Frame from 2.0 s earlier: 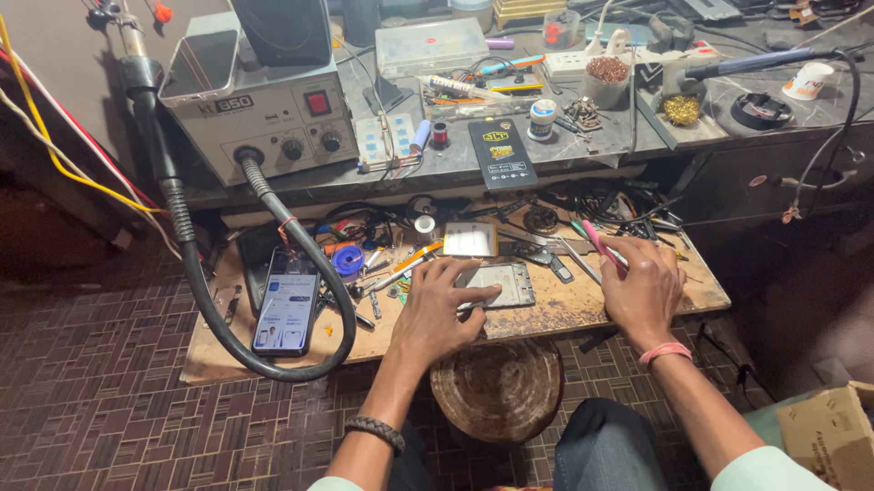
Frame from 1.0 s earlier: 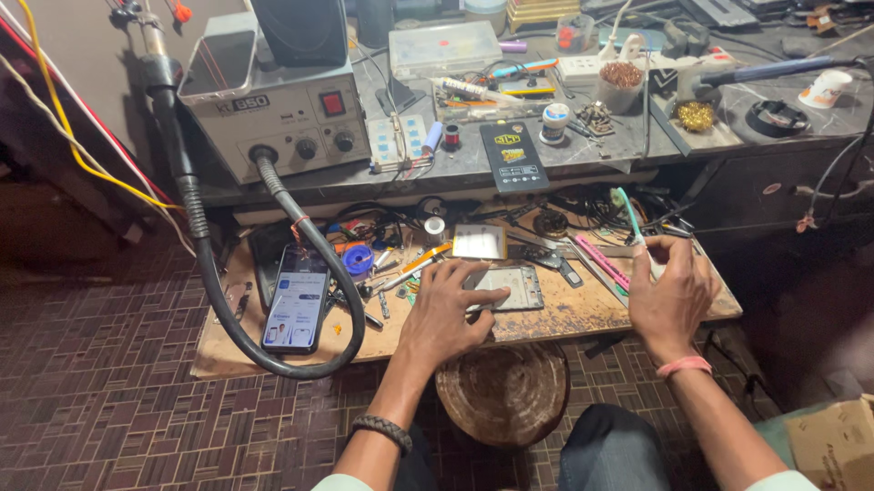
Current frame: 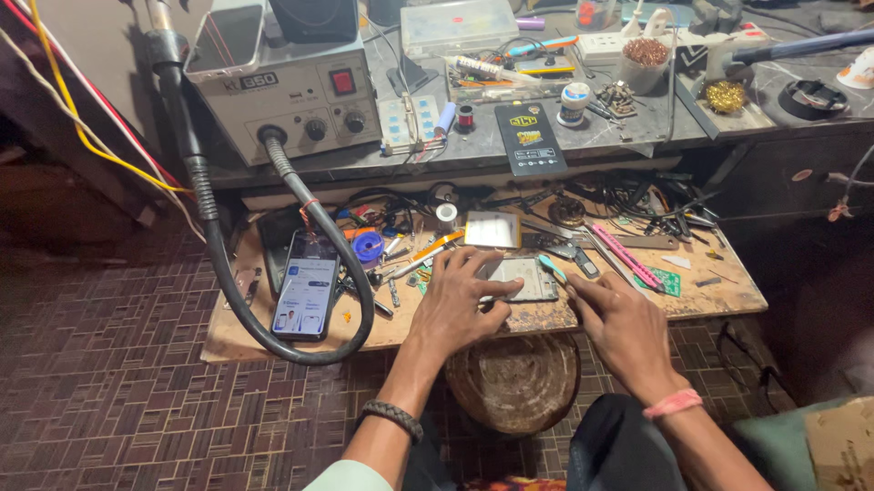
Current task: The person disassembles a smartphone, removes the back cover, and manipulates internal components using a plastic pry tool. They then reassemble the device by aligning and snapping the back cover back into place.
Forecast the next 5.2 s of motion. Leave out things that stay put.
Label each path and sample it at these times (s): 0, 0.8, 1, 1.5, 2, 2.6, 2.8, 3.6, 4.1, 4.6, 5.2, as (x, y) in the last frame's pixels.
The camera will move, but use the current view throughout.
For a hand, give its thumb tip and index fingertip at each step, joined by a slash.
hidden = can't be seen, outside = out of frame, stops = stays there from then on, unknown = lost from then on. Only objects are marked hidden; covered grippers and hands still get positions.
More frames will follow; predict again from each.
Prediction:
teal toothbrush: (565, 281) (571, 286) (566, 282) (568, 278) (571, 280) (588, 272) (576, 286) (580, 278) (573, 272) (542, 282) (501, 291)
left hand: (501, 304)/(519, 288) (505, 305)/(519, 287) (503, 305)/(518, 287) (505, 306)/(519, 288) (503, 305)/(518, 288) (500, 307)/(517, 288) (499, 307)/(518, 288) (503, 306)/(467, 210) (424, 256)/(446, 225) (432, 255)/(452, 234) (466, 267)/(475, 246)
right hand: (572, 300)/(570, 279) (576, 300)/(576, 285) (572, 296)/(570, 278) (573, 293)/(570, 272) (579, 290)/(580, 275) (594, 277)/(595, 266) (581, 290)/(584, 285) (584, 283)/(585, 273) (576, 284)/(577, 268) (549, 294)/(548, 276) (509, 308)/(501, 286)

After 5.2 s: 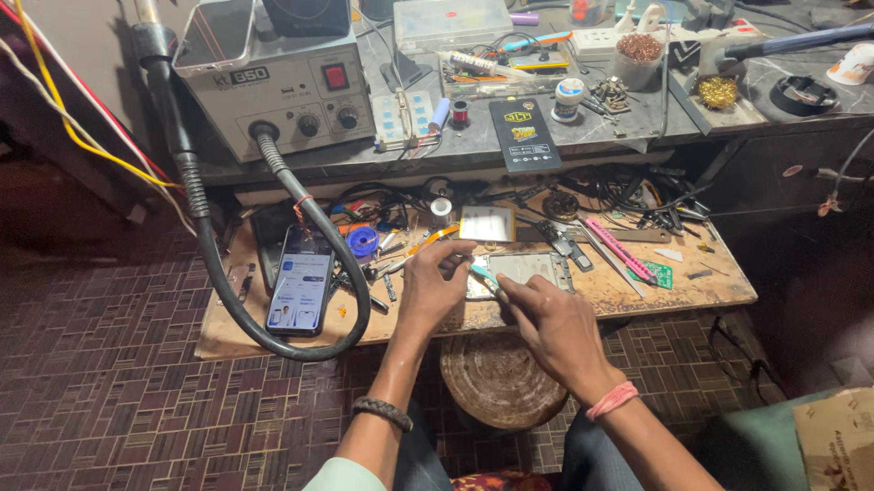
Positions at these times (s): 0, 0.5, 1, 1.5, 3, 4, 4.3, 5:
left hand: (464, 263)/(472, 242) (463, 264)/(471, 241) (463, 263)/(469, 237) (462, 264)/(469, 239) (465, 270)/(479, 263) (461, 264)/(468, 240) stops
right hand: (507, 304)/(498, 282) (501, 305)/(494, 275) (503, 304)/(495, 281) (512, 318)/(504, 294) (514, 326)/(509, 301) (506, 299)/(504, 280) (510, 329)/(507, 303) (510, 325)/(508, 300)

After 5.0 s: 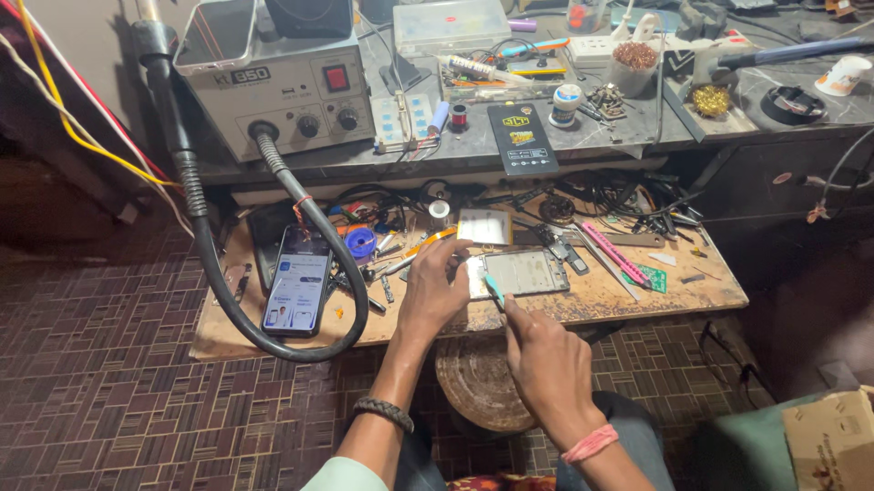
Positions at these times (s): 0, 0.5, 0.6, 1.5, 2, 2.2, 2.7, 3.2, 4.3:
teal toothbrush: (501, 301) (501, 293) (505, 300) (504, 289) (505, 297) (499, 278) (494, 278) (498, 284) (492, 279)
right hand: (509, 325)/(507, 301) (504, 312)/(505, 289) (511, 320)/(507, 297) (506, 307)/(506, 285) (511, 318)/(511, 298) (501, 288)/(502, 277) (497, 294)/(496, 268) (507, 312)/(504, 275) (494, 300)/(487, 269)

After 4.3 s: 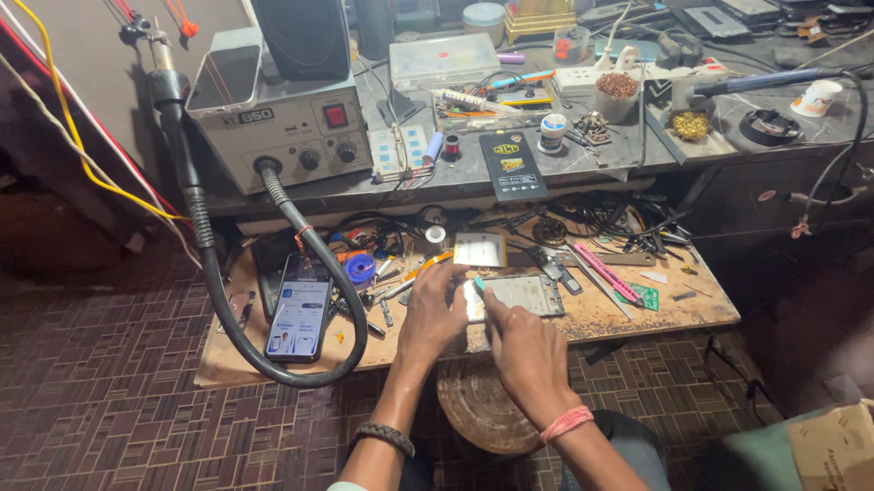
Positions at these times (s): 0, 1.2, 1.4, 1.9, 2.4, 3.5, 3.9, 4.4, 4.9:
teal toothbrush: (489, 300) (494, 297) (495, 320) (492, 301) (490, 301) (491, 314) (561, 288) (584, 263) (606, 271)
left hand: (460, 289)/(465, 267) (462, 288)/(465, 266) (461, 289)/(466, 267) (461, 288)/(464, 268) (463, 289)/(464, 268) (448, 273)/(448, 247) (469, 291)/(459, 258) (487, 317)/(478, 261) (470, 307)/(471, 269)
right hand: (492, 320)/(484, 290) (496, 318)/(488, 286) (504, 349)/(494, 317) (493, 323)/(486, 295) (492, 315)/(489, 294) (496, 329)/(497, 313) (564, 302)/(565, 283) (588, 279)/(585, 251) (519, 330)/(518, 270)

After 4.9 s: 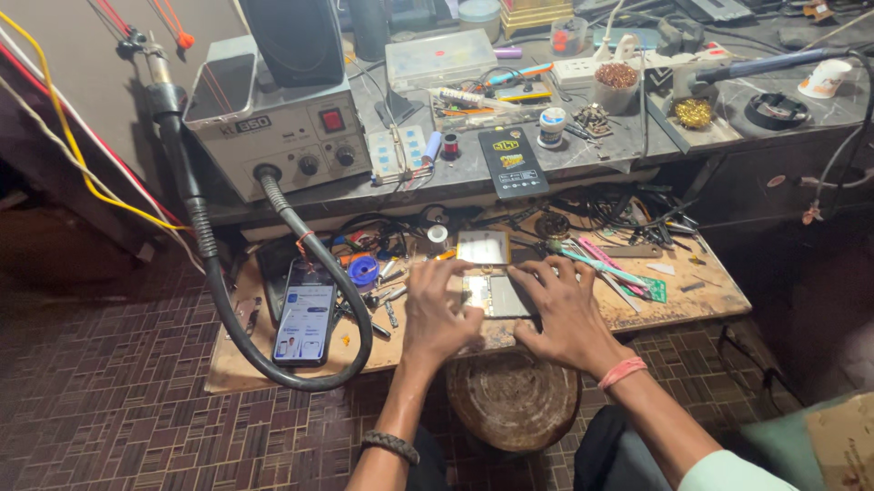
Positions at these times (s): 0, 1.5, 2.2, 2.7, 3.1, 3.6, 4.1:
left hand: (466, 306)/(465, 268) (472, 295)/(462, 291) (471, 297)/(464, 291) (471, 297)/(464, 294) (461, 291)/(462, 285) (463, 288)/(459, 291) (447, 277)/(447, 282)

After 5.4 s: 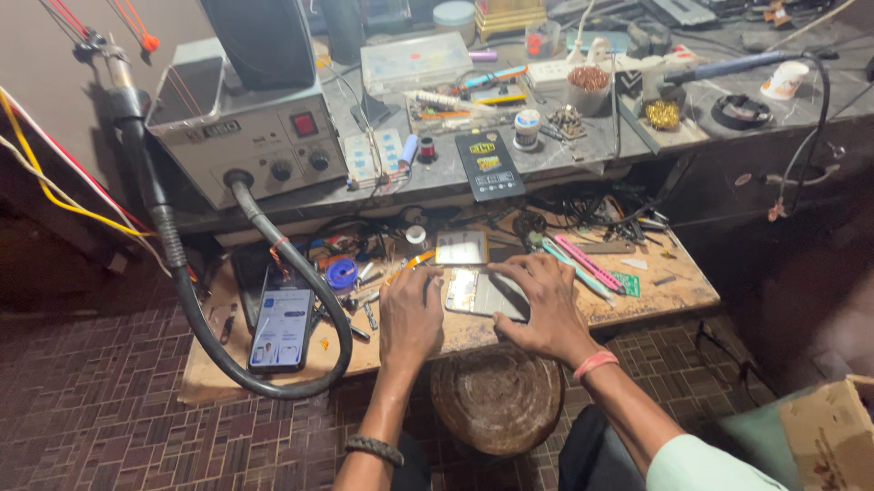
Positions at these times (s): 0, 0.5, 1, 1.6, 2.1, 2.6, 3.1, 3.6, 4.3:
teal toothbrush: (579, 270) (579, 270) (579, 270) (579, 270) (555, 258) (563, 252) (520, 270) (480, 319) (490, 301)
left hand: (433, 281)/(437, 275) (429, 285)/(434, 277) (474, 320)/(466, 263) (479, 322)/(456, 264) (484, 321)/(454, 265) (483, 320)/(454, 268) (471, 322)/(454, 266) (475, 323)/(446, 254) (473, 326)/(447, 256)
right hand: (498, 321)/(493, 269) (498, 314)/(498, 269) (498, 308)/(500, 277) (502, 303)/(505, 279) (569, 276)/(571, 263) (575, 269)/(579, 260) (537, 277)/(535, 266) (511, 345)/(488, 311) (509, 318)/(502, 299)

